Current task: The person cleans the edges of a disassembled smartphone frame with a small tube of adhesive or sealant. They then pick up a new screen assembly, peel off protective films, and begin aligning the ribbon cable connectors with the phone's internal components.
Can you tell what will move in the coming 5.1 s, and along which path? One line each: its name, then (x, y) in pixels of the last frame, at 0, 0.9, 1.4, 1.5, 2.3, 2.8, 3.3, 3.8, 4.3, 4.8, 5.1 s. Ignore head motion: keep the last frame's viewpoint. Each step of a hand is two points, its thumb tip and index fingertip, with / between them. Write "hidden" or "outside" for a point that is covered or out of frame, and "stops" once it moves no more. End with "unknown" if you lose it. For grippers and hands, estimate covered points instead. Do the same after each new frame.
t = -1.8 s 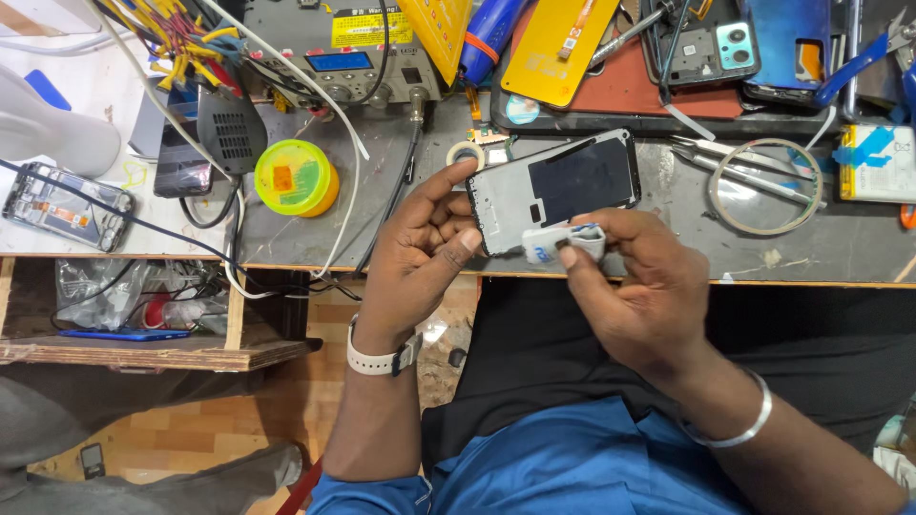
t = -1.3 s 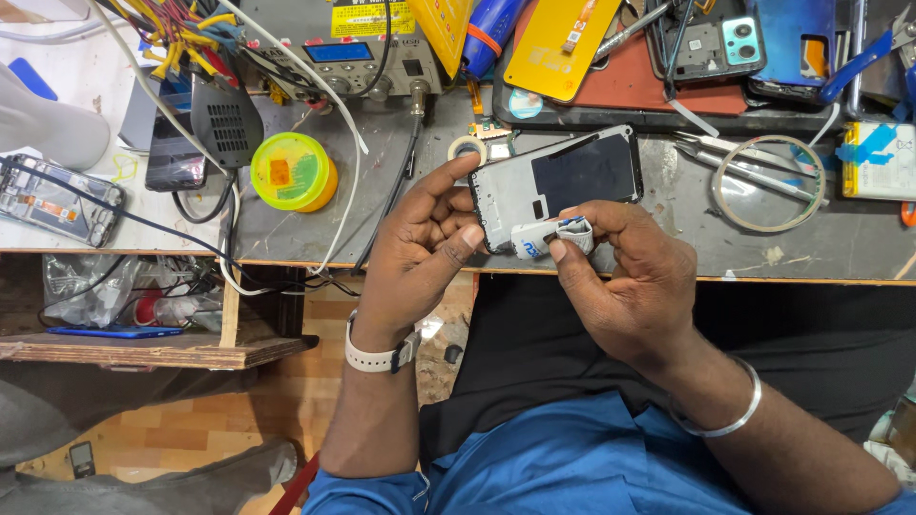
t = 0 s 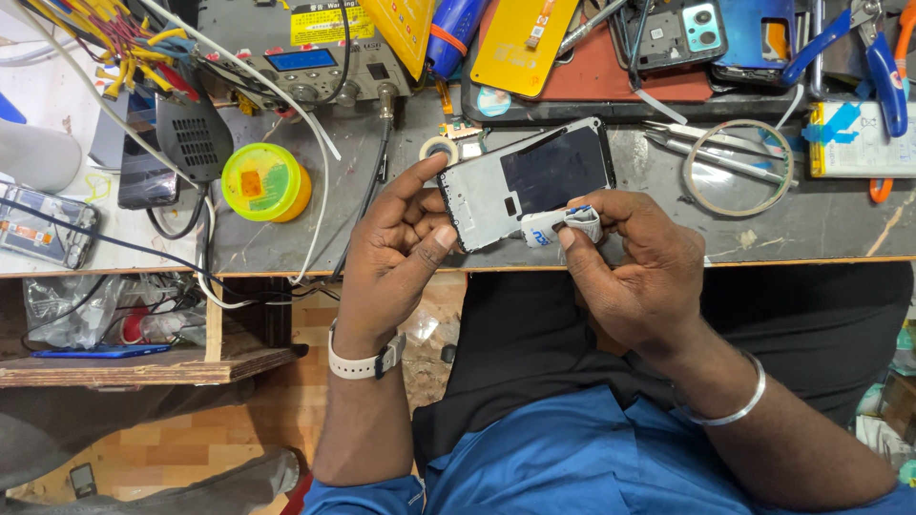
small adhesive tube: (557, 227) (582, 218) (596, 215) (600, 214) (624, 208) (645, 200) (661, 195) (590, 220) (573, 225) (557, 230) (543, 209)
right hand: (567, 231)/(577, 211) (595, 223)/(605, 201) (608, 220)/(618, 200) (611, 219)/(621, 200) (634, 214)/(647, 192) (656, 204)/(668, 185) (672, 197)/(687, 182) (602, 228)/(615, 206) (582, 231)/(595, 208) (566, 237)/(575, 215) (543, 226)/(557, 195)

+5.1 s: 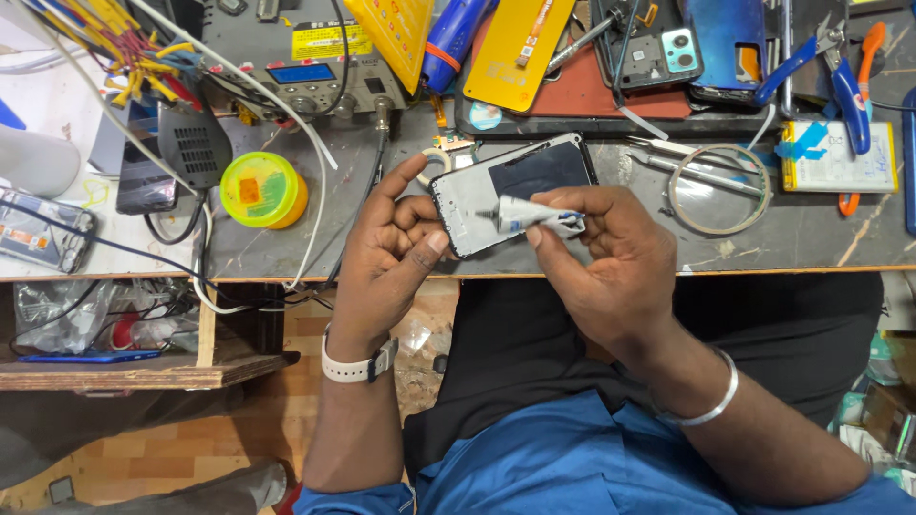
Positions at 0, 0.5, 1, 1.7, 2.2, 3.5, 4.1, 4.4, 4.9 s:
disassembled smartphone frame: (512, 190) (517, 171) (496, 209) (504, 199) stops
small adhesive tube: (532, 217) (478, 193) (493, 188) (519, 179) (537, 173) (583, 160) (599, 153) (607, 150) (616, 148)
right hand: (532, 234)/(546, 205) (493, 198)/(510, 185) (505, 194)/(522, 182) (523, 193)/(540, 179) (541, 187)/(555, 173) (581, 170)/(601, 155) (595, 163)/(615, 154) (603, 159)/(622, 149) (613, 155)/(631, 150)

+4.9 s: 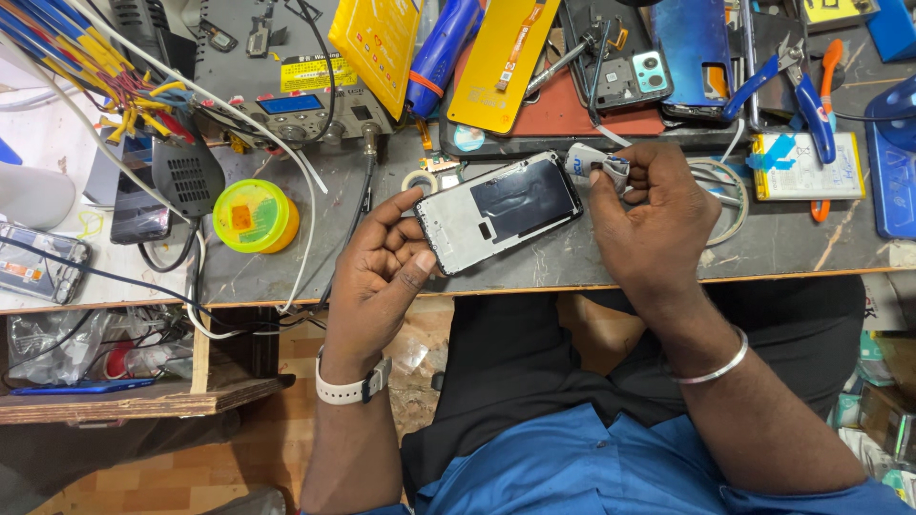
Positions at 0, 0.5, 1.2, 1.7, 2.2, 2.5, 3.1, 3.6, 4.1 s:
disassembled smartphone frame: (498, 213) (495, 214) (476, 230) (521, 276) (504, 284) (476, 241) (485, 234) stops
small adhesive tube: (594, 164) (677, 166) (625, 219) stops
left hand: (429, 256)/(418, 192) (417, 246)/(416, 190) (377, 221)/(414, 208) (423, 294)/(485, 281) (392, 249)/(485, 227) (364, 202)/(467, 173) (383, 190)/(475, 165) (387, 192)/(477, 169) (392, 192)/(479, 170)
right hand: (596, 170)/(613, 165) (681, 171)/(698, 147) (572, 304)/(584, 262) (585, 274)/(525, 273) (564, 277)/(506, 266) (574, 253)/(585, 213) (512, 140)/(522, 108) (501, 149)/(524, 91) (490, 140)/(518, 87)

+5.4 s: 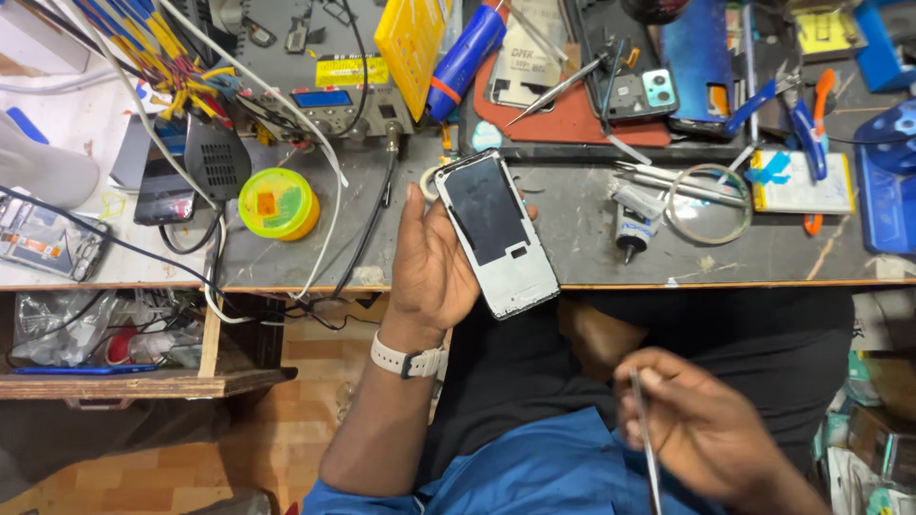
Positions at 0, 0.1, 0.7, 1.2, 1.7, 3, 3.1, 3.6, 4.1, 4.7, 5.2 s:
disassembled smartphone frame: (498, 235) (495, 233) (495, 232) (518, 262) (508, 252) (525, 251) (525, 250) (531, 248) hidden hidden hidden
new screen assembly with yellow back: (647, 443) (635, 450) (754, 409) (653, 285) (593, 293) (549, 248) (543, 245) (538, 240) (537, 243) (529, 250) (532, 248)
left hand: (408, 183)/(491, 168) (408, 184)/(491, 169) (408, 182)/(490, 167) (418, 220)/(495, 192) (426, 241)/(490, 197) (424, 254)/(501, 183) (427, 256)/(503, 184) (433, 259)/(510, 187) (489, 238)/(514, 191) (486, 225)/(501, 191) (497, 230)/(504, 192)
right hand: (653, 377)/(625, 377) (636, 400)/(603, 383) (781, 368)/(697, 304) (641, 309)/(664, 188) (580, 304)/(614, 187) (531, 273)/(559, 195) (525, 272)/(548, 198) (519, 276)/(537, 201) (526, 272)/(545, 195) (604, 285)/(581, 286) (600, 285)/(581, 285)

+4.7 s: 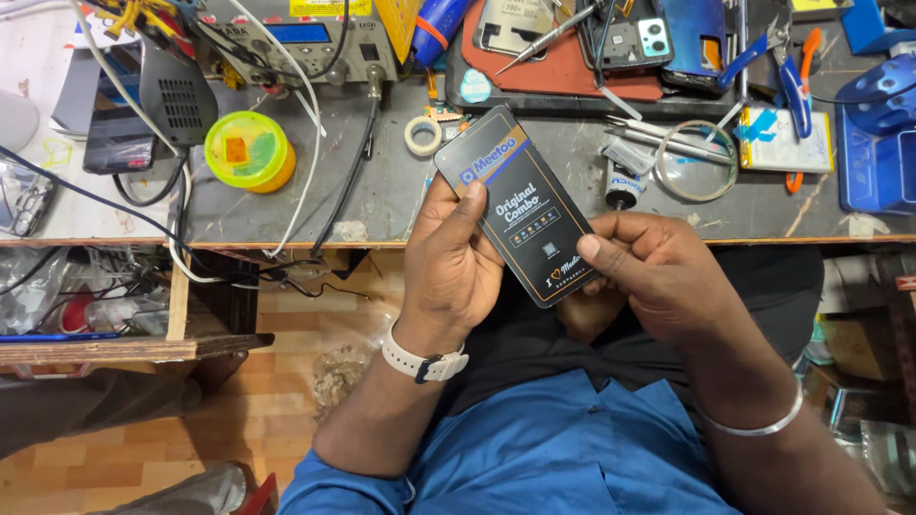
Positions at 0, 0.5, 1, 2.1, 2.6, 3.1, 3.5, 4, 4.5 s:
disassembled smartphone frame: hidden hidden hidden (553, 292) (555, 306) (558, 313) (556, 315) (557, 307) (564, 291)
left hand: (474, 182)/(489, 147) (485, 187)/(491, 148) (506, 199)/(508, 151) (539, 266)/(508, 209) (537, 274)/(505, 216) (532, 274)/(503, 212) (528, 271)/(505, 210) (526, 273)/(502, 216) (549, 290)/(521, 246)
right hand: (589, 245)/(566, 248) (585, 246)/(566, 247) (579, 266)/(555, 231) (596, 258)/(618, 217) (595, 268)/(611, 250) (594, 270)/(610, 250) (595, 281)/(610, 257) (597, 280)/(616, 258) (618, 271)/(616, 236)

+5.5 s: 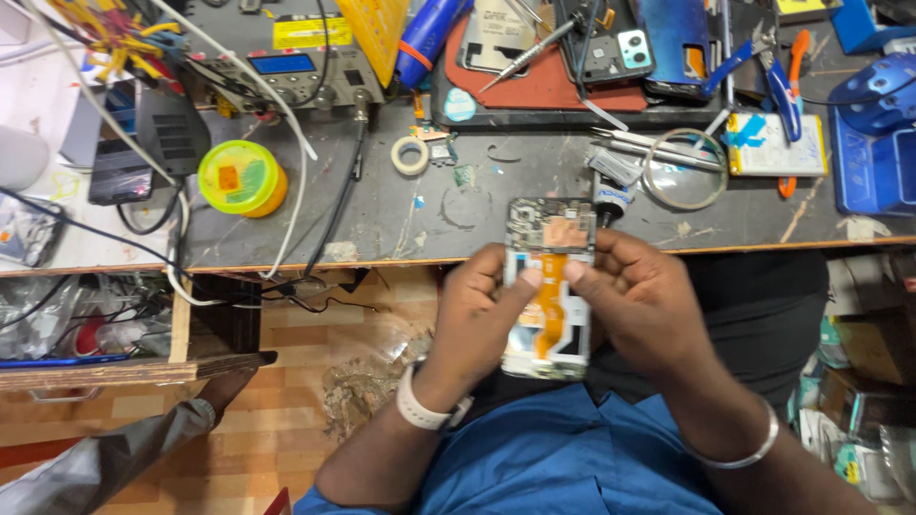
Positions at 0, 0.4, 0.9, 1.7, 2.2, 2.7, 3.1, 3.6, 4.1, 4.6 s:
disassembled smartphone frame: (548, 289) (398, 256) (462, 275) (531, 291) stops
left hand: (540, 278)/(545, 266) (367, 242)/(379, 220) (455, 267)/(451, 247) (518, 274)/(524, 250) (520, 268)/(517, 245) (521, 269)/(518, 244) (525, 271)/(517, 244) (503, 263)/(516, 243) (529, 291)/(521, 250) (511, 279)/(523, 249)
right hand: (569, 270)/(556, 239) (495, 371)/(485, 311) (509, 337)/(495, 326) (546, 273)/(553, 245) (545, 280)/(524, 259) (541, 280)/(519, 258) (538, 282)/(521, 256) (541, 282)/(518, 254) (548, 283)/(525, 253) (545, 296)/(542, 275)

